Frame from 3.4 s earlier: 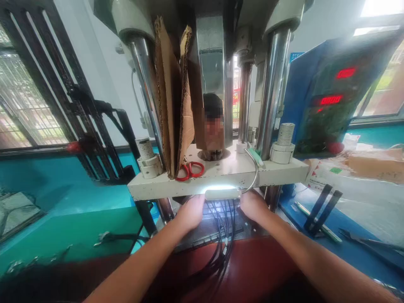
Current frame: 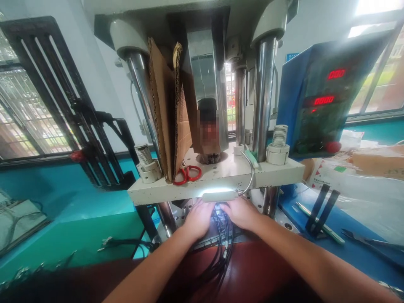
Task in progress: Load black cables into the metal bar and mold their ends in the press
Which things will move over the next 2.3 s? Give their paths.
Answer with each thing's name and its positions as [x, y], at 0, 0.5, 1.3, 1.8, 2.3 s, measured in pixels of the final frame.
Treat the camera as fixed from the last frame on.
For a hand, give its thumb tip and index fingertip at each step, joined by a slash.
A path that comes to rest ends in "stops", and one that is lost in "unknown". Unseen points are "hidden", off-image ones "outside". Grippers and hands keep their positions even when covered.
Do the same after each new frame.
left hand: [214, 210]/[220, 202] [215, 208]/[220, 201] [211, 213]/[218, 202] [198, 212]/[209, 197] [195, 214]/[206, 196]

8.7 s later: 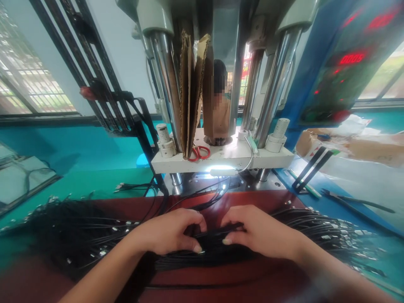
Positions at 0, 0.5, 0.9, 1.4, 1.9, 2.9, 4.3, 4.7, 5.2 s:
bunch of black cables with metal plugs: hidden hidden hidden hidden hidden [210, 234] [228, 218] [277, 300] [261, 258]
left hand: [203, 256]/[205, 238] [200, 247]/[200, 243] [202, 263]/[201, 243] [198, 251]/[200, 242] [197, 245]/[200, 242] [195, 263]/[202, 243] [190, 247]/[196, 243] outside [277, 293]/[271, 251]
right hand: [228, 244]/[227, 238] [225, 241]/[227, 242] [225, 242]/[225, 241] [225, 238]/[225, 239] [226, 232]/[226, 237] [225, 234]/[224, 240] [296, 200]/[286, 202] [295, 224]/[272, 216] [283, 199]/[275, 182]

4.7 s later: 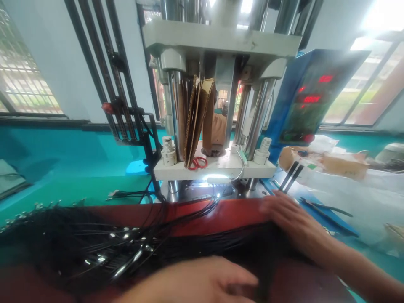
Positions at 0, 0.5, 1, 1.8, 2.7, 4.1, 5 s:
slotted metal bar: hidden hidden hidden hidden [220, 195] [227, 198] [248, 191]
bunch of black cables with metal plugs: [262, 274] [250, 252] [252, 251] [248, 246] [247, 244] [238, 244] [238, 229]
left hand: outside [263, 274]/[259, 248] [267, 271]/[255, 267] [269, 264]/[256, 263] [260, 251]/[252, 253] [248, 225]/[244, 223] [251, 207]/[250, 215]
right hand: [277, 222]/[259, 216] [267, 202]/[261, 189] [254, 199]/[244, 190] [255, 223]/[249, 219] [248, 227]/[248, 240] [245, 207]/[237, 201] [252, 189]/[243, 188]

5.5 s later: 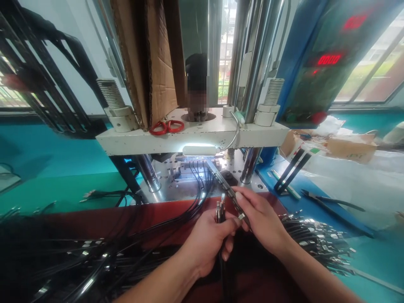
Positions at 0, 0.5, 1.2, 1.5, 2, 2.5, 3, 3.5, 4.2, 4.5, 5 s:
slotted metal bar: [227, 189] [224, 188] [237, 193] [236, 194] [231, 193] [230, 194] [231, 197] stops
bunch of black cables with metal plugs: [221, 240] [222, 241] [219, 245] [219, 246] [223, 251] [224, 253] [216, 253] [220, 257] [217, 256] [219, 261] [221, 252]
left hand: [241, 220]/[248, 227] [241, 222]/[241, 230] [232, 214]/[229, 213] [234, 211]/[230, 214] [238, 212]/[234, 225] [236, 212]/[234, 222] [226, 203]/[226, 213] [235, 211]/[229, 226] [223, 206]/[222, 220] [223, 229]/[219, 220] [225, 208]/[221, 210]

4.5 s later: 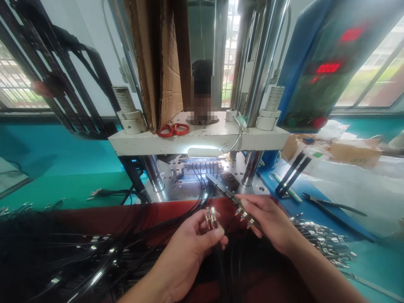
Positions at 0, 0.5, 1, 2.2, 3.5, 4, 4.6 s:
slotted metal bar: [233, 200] [232, 201] [227, 201] [231, 202] [223, 210] [228, 209] [233, 206]
bunch of black cables with metal plugs: [221, 257] [223, 249] [223, 252] [227, 253] [224, 257] [227, 257] [232, 254]
left hand: [225, 227]/[221, 219] [227, 208]/[223, 210] [231, 214]/[227, 220] [225, 214]/[225, 209] [226, 217]/[221, 221] [226, 212]/[226, 217] [219, 207]/[217, 212]
right hand: [242, 200]/[232, 196] [242, 201]/[231, 196] [239, 202]/[227, 199] [242, 202]/[230, 199] [238, 214]/[226, 205] [241, 210]/[228, 204] [246, 207]/[234, 201]

